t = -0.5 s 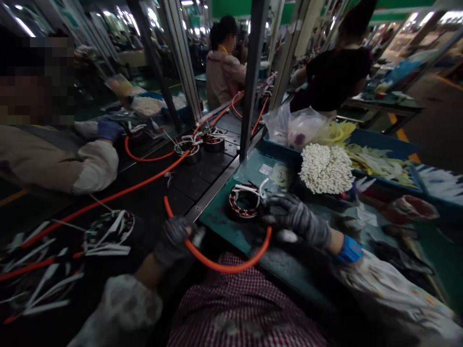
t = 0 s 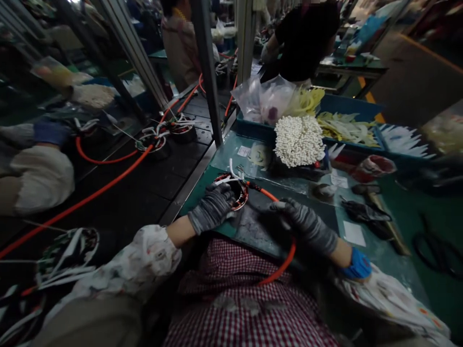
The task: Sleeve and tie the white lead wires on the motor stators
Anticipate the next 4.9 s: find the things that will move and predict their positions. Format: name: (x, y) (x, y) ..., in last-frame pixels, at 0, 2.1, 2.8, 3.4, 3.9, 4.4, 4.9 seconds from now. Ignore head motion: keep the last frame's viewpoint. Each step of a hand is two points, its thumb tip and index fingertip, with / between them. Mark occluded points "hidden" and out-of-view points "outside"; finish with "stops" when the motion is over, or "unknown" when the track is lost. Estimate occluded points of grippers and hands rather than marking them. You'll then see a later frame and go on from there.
motor stator with orange cable: (230, 193) (241, 194) (238, 197) (241, 198) (243, 196) (243, 196) (241, 203)
curved green circuit board: hidden (273, 229) (288, 205) (271, 198) (260, 193) (271, 199) (278, 196)
pale insulation paper strip: hidden hidden hidden hidden hidden (252, 141) (247, 218)
left hand: (234, 210)/(237, 200) (268, 214)/(279, 209) (267, 218)/(270, 206) (250, 197)/(254, 192) unknown
right hand: (281, 214)/(268, 204) (279, 240)/(271, 223) (287, 203)/(289, 206) (279, 194)/(264, 197) (257, 200)/(252, 200) (265, 206)/(262, 204) (279, 199)/(274, 196)

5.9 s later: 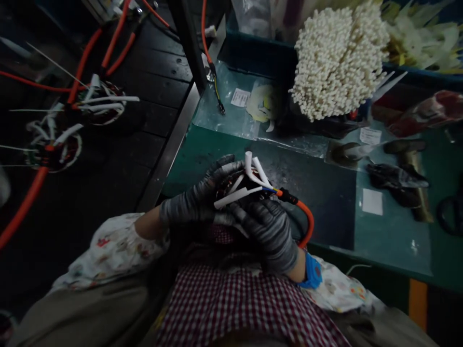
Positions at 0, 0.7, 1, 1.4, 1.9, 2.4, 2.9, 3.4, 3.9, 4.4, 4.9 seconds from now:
motor stator with orange cable: (240, 193) (245, 197) (250, 195) (259, 202) (264, 200) (276, 198) (275, 197) (261, 183) (249, 167) stops
curved green circuit board: hidden hidden hidden (251, 221) (257, 212) (255, 207) (255, 203) (253, 198) (259, 179) (256, 184) (257, 184)
left hand: (235, 216)/(245, 165) (235, 222)/(239, 174) (248, 219)/(251, 172) (252, 222)/(262, 177) (256, 212)/(257, 179) (268, 208)/(287, 177) (265, 210)/(287, 179) (260, 194)/(268, 154) (245, 187)/(256, 188) (235, 189)/(250, 189) (257, 192)/(253, 188)
right hand: (237, 214)/(223, 207) (240, 218)/(225, 210) (262, 213)/(251, 202) (257, 209)/(271, 175) (275, 203)/(287, 171) (283, 205)/(272, 198) (280, 209)/(272, 200) (268, 198)/(260, 186) (290, 154)/(290, 140) (322, 123)/(336, 122) outside/(457, 125)

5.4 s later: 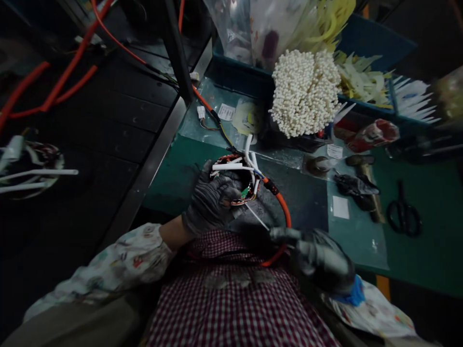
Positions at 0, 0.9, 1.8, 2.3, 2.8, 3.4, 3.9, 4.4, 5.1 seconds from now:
curved green circuit board: (244, 192) hidden hidden (244, 195) (225, 191) (242, 193) (249, 182) stops
white zip tie: (257, 217) (243, 202) (244, 199) (248, 201) hidden hidden (262, 163) stops
white zip tie: hidden hidden hidden hidden hidden hidden hidden (298, 205) (260, 210)
left hand: (242, 203)/(238, 196) (245, 202)/(243, 195) (246, 201)/(243, 195) (246, 201)/(246, 192) (217, 192)/(233, 193) (221, 197)/(227, 191) (239, 197)/(235, 191) (236, 198)/(232, 193) (237, 202)/(233, 194)
right hand: (285, 239)/(265, 242) (248, 196)/(246, 191) (251, 197)/(247, 195) (243, 218)/(241, 223) (246, 178)/(250, 154) (269, 172)/(265, 159) (273, 127)/(278, 127) (338, 163)/(338, 166) (293, 218)/(295, 217)

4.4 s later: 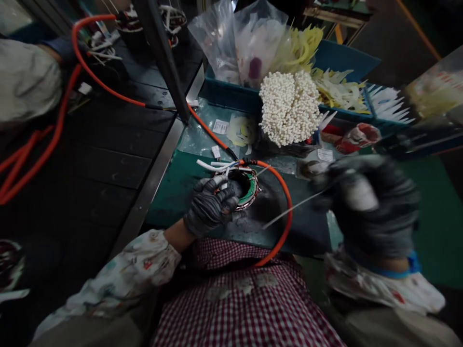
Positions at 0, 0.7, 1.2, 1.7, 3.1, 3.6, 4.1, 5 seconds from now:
motor stator with orange cable: (236, 188) (237, 188) (236, 186) (235, 190) (234, 185) (235, 186) (243, 200) (256, 213)
curved green circuit board: (249, 191) (249, 191) (248, 190) hidden (246, 190) (248, 191) (255, 211) (265, 219)
white zip tie: (261, 172) (261, 170) (261, 169) hidden hidden (258, 170) (277, 217) (280, 228)
white zip tie: (293, 208) (260, 216) (240, 202) (242, 207) (244, 215) (245, 208) (251, 244) (263, 248)
small white glue bottle: (315, 168) (315, 168) (315, 168) (315, 168) hidden (325, 166) (258, 229) (276, 237)
right hand: (322, 168)/(322, 170) (291, 221)/(293, 220) (256, 232)/(248, 223) (245, 182)/(236, 186) (306, 169)/(303, 168) (324, 164)/(330, 163) (258, 234)/(257, 220) (268, 236)/(262, 230)

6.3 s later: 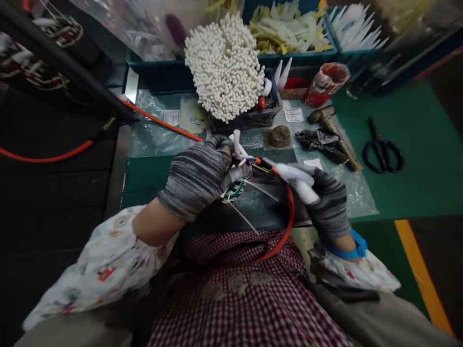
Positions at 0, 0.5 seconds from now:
motor stator with orange cable: (228, 175) (220, 186)
small white glue bottle: (291, 173) (277, 134)
left hand: (248, 168)/(234, 152) (228, 193)/(216, 157)
right hand: (289, 174)/(285, 165) (308, 136)/(308, 113)

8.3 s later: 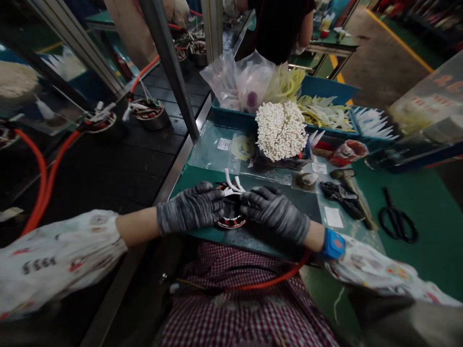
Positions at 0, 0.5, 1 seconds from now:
left hand: (217, 211)/(223, 215) (227, 226)/(223, 214) (261, 228)/(269, 217)
right hand: (247, 215)/(240, 210) (258, 222)/(265, 212) (263, 240)/(264, 231)

